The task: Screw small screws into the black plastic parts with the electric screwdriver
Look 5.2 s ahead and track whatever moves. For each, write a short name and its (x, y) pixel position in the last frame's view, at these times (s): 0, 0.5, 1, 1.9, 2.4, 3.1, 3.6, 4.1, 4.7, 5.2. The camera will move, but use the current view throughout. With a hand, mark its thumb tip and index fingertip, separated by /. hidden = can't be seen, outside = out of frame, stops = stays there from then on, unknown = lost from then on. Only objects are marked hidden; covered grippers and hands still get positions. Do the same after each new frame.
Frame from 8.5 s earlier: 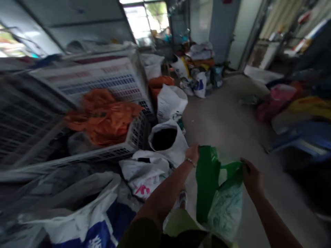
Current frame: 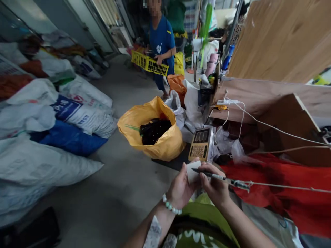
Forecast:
small white notepad: (193, 172) (202, 172) (205, 169) (207, 172) (204, 169) (199, 165) (193, 165) (190, 160) (196, 167) (192, 164)
black pen on a string: (220, 178) (229, 180) (233, 177) (233, 177) (228, 184) (218, 177) (216, 177) (211, 172) (220, 177) (214, 172)
left hand: (186, 162)/(197, 159) (195, 164)/(207, 159) (198, 162)/(208, 158) (200, 164)/(209, 160) (198, 162)/(206, 158) (193, 158)/(201, 154) (186, 159)/(195, 157) (183, 155)/(193, 153) (188, 160)/(197, 159) (186, 159)/(195, 157)
right hand: (200, 175)/(197, 171) (212, 176)/(209, 176) (218, 172)/(215, 172) (220, 172)/(218, 171) (217, 177)/(214, 174) (206, 174)/(203, 172) (202, 172)/(198, 169) (196, 166)/(191, 162) (204, 171)/(200, 166) (201, 168)/(197, 162)

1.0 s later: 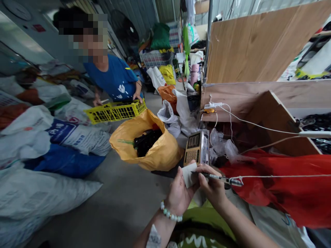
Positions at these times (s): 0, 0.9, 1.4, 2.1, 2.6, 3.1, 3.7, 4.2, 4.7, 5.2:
small white notepad: (190, 174) (192, 177) (189, 175) (185, 171) (182, 172) (180, 167) (187, 173) (184, 171) (181, 167) (181, 167)
black pen on a string: (217, 178) (218, 179) (214, 186) (204, 180) (205, 180) (200, 176) (209, 180) (205, 176) (202, 177) (202, 177)
left hand: (182, 168)/(193, 162) (184, 170)/(194, 165) (182, 168)/(192, 163) (178, 164)/(188, 160) (174, 167)/(185, 163) (173, 163)/(183, 159) (178, 167)/(188, 165) (178, 166)/(187, 163) (173, 162)/(183, 158) (174, 163)/(184, 158)
right hand: (200, 175)/(196, 175) (203, 175)/(200, 174) (200, 181)/(196, 177) (191, 178)/(187, 177) (189, 178)/(184, 175) (184, 173)/(180, 169) (192, 176)/(188, 172) (191, 174)/(187, 168) (184, 174)/(180, 171) (185, 174)/(181, 171)

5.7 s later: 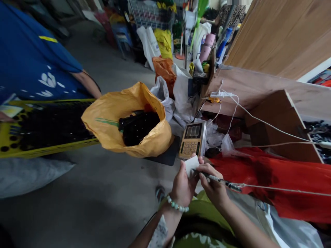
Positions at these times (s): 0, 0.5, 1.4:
small white notepad: (192, 166) (194, 167) (164, 179)
black pen on a string: (217, 179) (223, 177) (239, 175)
left hand: (183, 161)/(194, 156) (185, 161)/(195, 155) (159, 172)/(168, 166)
right hand: (200, 175)/(196, 173) (207, 175)/(203, 173) (222, 173)/(221, 174)

